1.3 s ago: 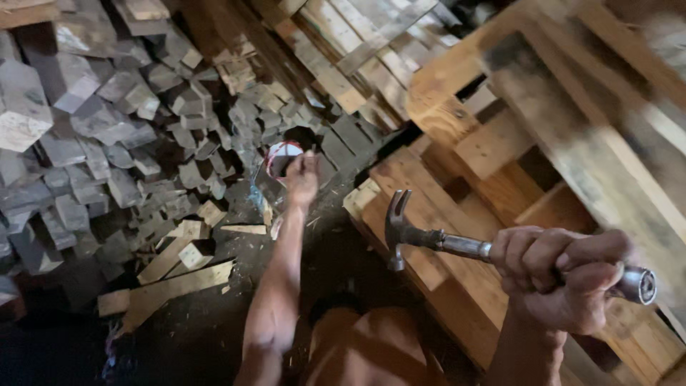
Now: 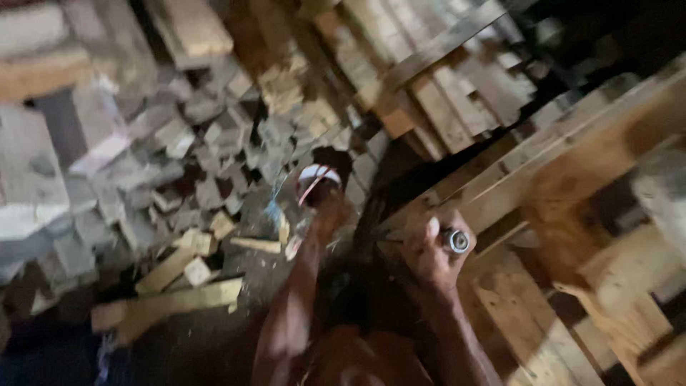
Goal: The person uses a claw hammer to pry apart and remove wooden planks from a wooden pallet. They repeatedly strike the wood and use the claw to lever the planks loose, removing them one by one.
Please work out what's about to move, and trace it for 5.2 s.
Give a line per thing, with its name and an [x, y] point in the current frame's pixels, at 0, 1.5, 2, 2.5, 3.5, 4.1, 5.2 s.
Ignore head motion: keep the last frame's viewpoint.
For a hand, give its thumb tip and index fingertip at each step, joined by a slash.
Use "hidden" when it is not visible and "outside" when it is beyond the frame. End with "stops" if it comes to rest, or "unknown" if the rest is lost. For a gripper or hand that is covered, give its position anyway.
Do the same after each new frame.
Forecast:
claw hammer: [450, 240] outside outside [485, 280] outside outside outside
wooden plank: [525, 322] outside [548, 188] [360, 119] hidden hidden hidden
knotty wooden plank with grey ends: outside outside outside outside outside outside [511, 343]
left hand: [338, 192]/[347, 193] outside [427, 238]/[419, 216] [350, 111]/[342, 126] outside outside outside
right hand: [430, 220]/[429, 234] outside outside [452, 308]/[459, 314] outside outside outside

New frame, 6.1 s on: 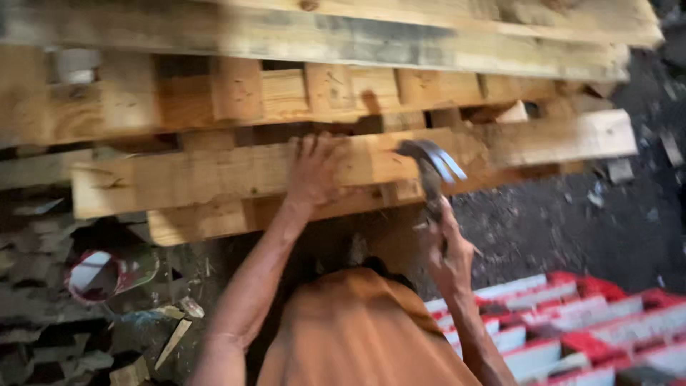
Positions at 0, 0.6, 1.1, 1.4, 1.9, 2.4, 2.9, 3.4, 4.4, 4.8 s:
claw hammer: [432, 195] [349, 170] [221, 120] [188, 157] [168, 123] [197, 95] [234, 159] [223, 164] [214, 176] [236, 183]
knotty wooden plank with grey ends: [359, 161] [358, 183] [367, 178] [361, 171] [363, 168] [367, 167] [376, 171] [374, 172] [374, 172] [391, 165]
left hand: [369, 199]/[355, 150] [316, 207]/[299, 152] [319, 189]/[297, 146] [316, 198]/[294, 147] [310, 203]/[292, 147] [309, 195]/[293, 146] [300, 190]/[287, 146] [312, 201]/[301, 170] [303, 191]/[298, 183] [309, 196]/[295, 173]
right hand: [436, 235]/[449, 207] [356, 209]/[355, 189] [262, 163]/[229, 133] [246, 169]/[193, 139] [227, 149]/[173, 118] [251, 146]/[214, 100] [266, 178]/[230, 151] [260, 179]/[236, 143] [253, 207]/[212, 179] [278, 200]/[252, 172]

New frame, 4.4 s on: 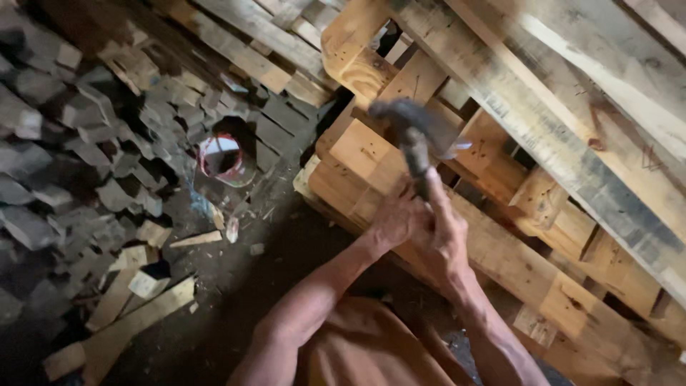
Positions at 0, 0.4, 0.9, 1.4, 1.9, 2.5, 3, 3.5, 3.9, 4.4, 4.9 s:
claw hammer: [418, 166] [403, 177] [603, 334] outside outside outside outside outside outside outside outside
knotty wooden plank with grey ends: [498, 257] [519, 265] [549, 304] [564, 311] [596, 341] [579, 330] [578, 330] [571, 330] [575, 335] [581, 336] [584, 333]
left hand: [428, 222]/[427, 212] [430, 229]/[433, 204] [529, 328]/[569, 297] outside/[671, 380] outside/[674, 385] outside/[665, 380] outside/[643, 374] outside/[647, 373] outside/[664, 381] stops
right hand: [415, 209]/[422, 169] [419, 215]/[422, 180] [576, 360]/[621, 349] outside outside outside outside outside outside outside outside

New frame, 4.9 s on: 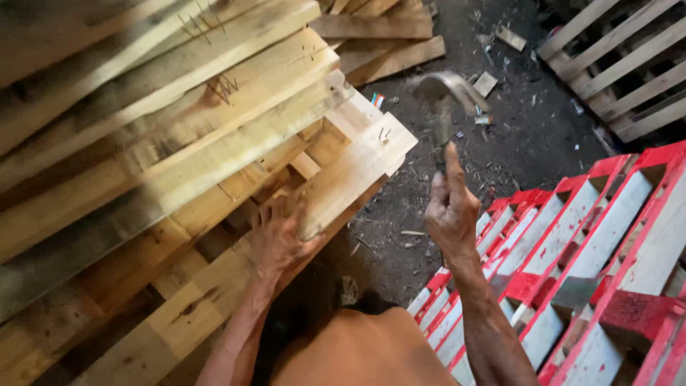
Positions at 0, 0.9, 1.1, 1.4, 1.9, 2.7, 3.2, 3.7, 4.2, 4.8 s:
claw hammer: [445, 139] [441, 150] [445, 153] [415, 166] [450, 178] [418, 117] [427, 110] [423, 95] [332, 191] [384, 134]
knotty wooden plank with grey ends: [244, 268] [246, 267] [246, 272] [238, 267] [215, 246] [241, 260] [238, 261] [239, 265] [234, 275] [230, 268]
left hand: [318, 242]/[303, 199] [318, 241]/[302, 198] [318, 241]/[302, 197] [322, 243]/[304, 197] [271, 205]/[261, 199] [298, 194]/[286, 199] [297, 196]/[283, 198] [297, 200]/[286, 205] [311, 186]/[304, 173] [332, 122]/[339, 110]
right hand: [432, 184]/[445, 153] [441, 171]/[461, 141] [434, 181]/[447, 154] [415, 179]/[421, 152] [470, 172]/[451, 163] [447, 43]/[441, 70] [462, 29]/[452, 58] [464, 16]/[452, 44] [289, 227]/[316, 213] [397, 98]/[403, 85]

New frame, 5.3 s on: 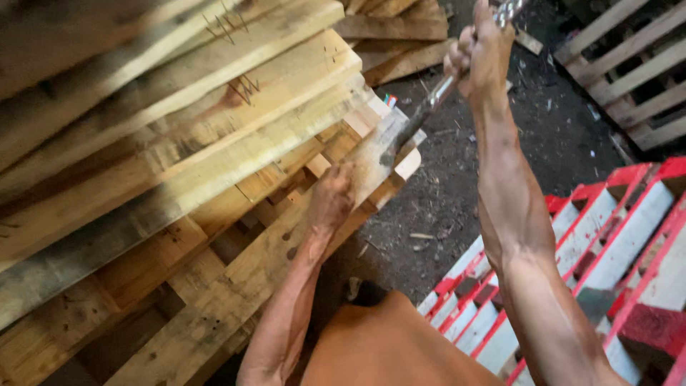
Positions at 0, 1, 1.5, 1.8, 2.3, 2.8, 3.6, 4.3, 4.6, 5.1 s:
claw hammer: [442, 91] [351, 197] [366, 196] [322, 201] outside outside outside outside outside outside
knotty wooden plank with grey ends: [263, 263] [260, 280] [218, 291] [218, 291] [174, 298] [172, 318] [146, 348] outside outside outside
left hand: [347, 181]/[351, 166] [348, 155]/[349, 163] [351, 95]/[351, 79] [199, 228]/[193, 195] outside outside outside outside outside outside
right hand: outside/[482, 33] [320, 257]/[334, 244] [366, 233]/[373, 235] [332, 171]/[344, 184] outside outside outside outside outside outside

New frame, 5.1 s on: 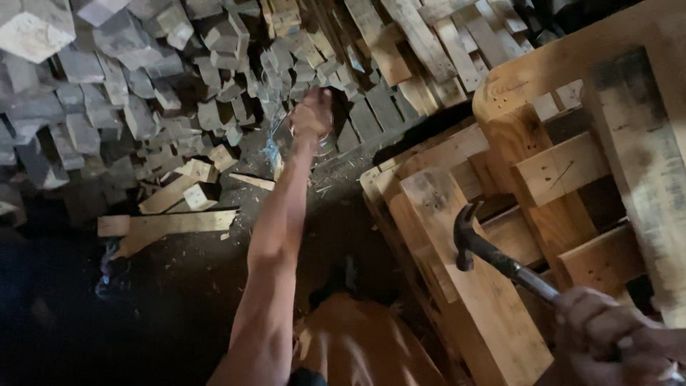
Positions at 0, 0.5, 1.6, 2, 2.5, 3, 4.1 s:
claw hammer: [536, 284] [606, 357] outside [601, 326] [663, 314] [573, 333] outside
knotty wooden plank with grey ends: [477, 284] [501, 323] [553, 170] [402, 71] hidden hidden hidden
left hand: [326, 95]/[325, 102] [497, 293]/[497, 271] [412, 158]/[394, 159] [377, 58]/[378, 63] [535, 161]/[515, 178] [662, 239]/[650, 238] outside
right hand: [633, 357]/[625, 355] outside outside [668, 374]/[668, 379] outside outside/[571, 346] outside

